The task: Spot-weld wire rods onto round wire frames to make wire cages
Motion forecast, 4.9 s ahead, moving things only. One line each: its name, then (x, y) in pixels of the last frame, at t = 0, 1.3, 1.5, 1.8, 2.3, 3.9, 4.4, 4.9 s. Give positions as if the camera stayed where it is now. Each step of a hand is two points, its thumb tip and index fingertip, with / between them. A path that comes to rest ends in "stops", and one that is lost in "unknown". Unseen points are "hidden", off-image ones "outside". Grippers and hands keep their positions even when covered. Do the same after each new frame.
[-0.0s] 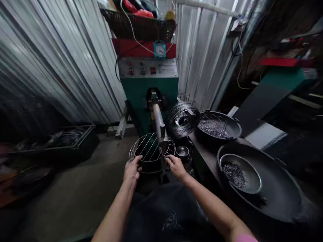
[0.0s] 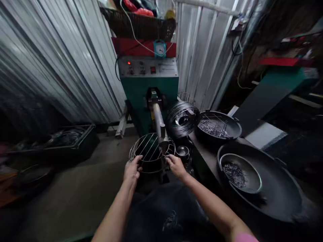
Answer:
round wire rack frame: (152, 153) (159, 148) stops
handful of short wire rods: hidden hidden hidden (239, 177) (241, 176) (174, 224) (179, 222) (185, 221)
right hand: (166, 158)/(163, 160) (238, 187)/(238, 177) (233, 187)/(234, 176) (237, 177)/(238, 176) (242, 175)/(241, 173) (178, 231)/(180, 232) unknown

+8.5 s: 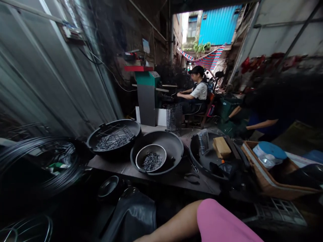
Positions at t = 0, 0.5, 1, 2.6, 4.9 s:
handful of short wire rods: hidden hidden (134, 205) (125, 216) (134, 207)

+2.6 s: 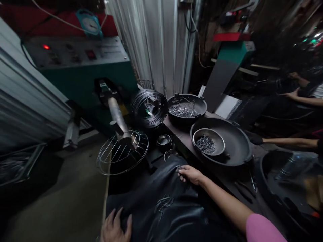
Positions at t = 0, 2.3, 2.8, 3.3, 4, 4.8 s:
round wire rack frame: (123, 152) (123, 152) (123, 152) (120, 171) (112, 156) (112, 153)
handful of short wire rods: (179, 171) (184, 170) (190, 169) (194, 179) hidden hidden
right hand: (178, 171)/(177, 172) (184, 174)/(183, 174) (187, 171)/(187, 169) (194, 181)/(193, 179) (138, 158)/(139, 160) (137, 155)/(138, 155)

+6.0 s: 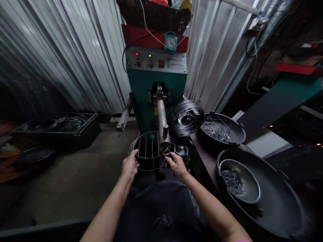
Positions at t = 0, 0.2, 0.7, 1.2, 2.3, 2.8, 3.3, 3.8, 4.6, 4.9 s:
right hand: (166, 157)/(165, 158) (166, 157)/(165, 158) (170, 154)/(170, 154) (191, 190)/(190, 188) (192, 178)/(191, 177) (167, 164)/(166, 164) (166, 164)/(164, 163) (166, 164)/(162, 164) (165, 162)/(164, 162) (166, 162)/(164, 162)

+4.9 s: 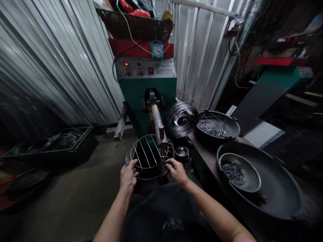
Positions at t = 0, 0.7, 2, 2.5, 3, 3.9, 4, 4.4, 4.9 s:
round wire rack frame: (149, 156) (150, 157) (158, 157) (158, 157) (146, 163) (149, 155) stops
right hand: (166, 164)/(165, 164) (166, 160)/(165, 162) (199, 195)/(193, 188) (198, 197)/(193, 188) (195, 192)/(196, 191) (168, 158)/(167, 160) (171, 156)/(169, 157) (167, 165)/(165, 165) (167, 162)/(166, 162)

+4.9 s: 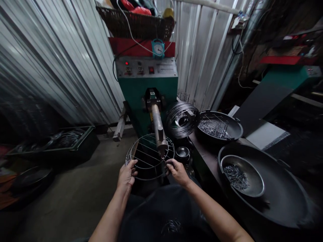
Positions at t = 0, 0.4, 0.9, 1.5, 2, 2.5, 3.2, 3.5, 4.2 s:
left hand: (137, 160)/(132, 163) (139, 159)/(134, 162) (137, 163)/(133, 169) (133, 166)/(133, 167) (136, 166)/(131, 168) (139, 163)/(133, 165) stops
right hand: (167, 164)/(166, 164) (166, 161)/(165, 162) (173, 158)/(171, 157) (197, 190)/(193, 185) (197, 187)/(196, 187) (166, 166)/(164, 166) (167, 164)/(165, 162) (166, 165)/(163, 165) (166, 162)/(164, 162)

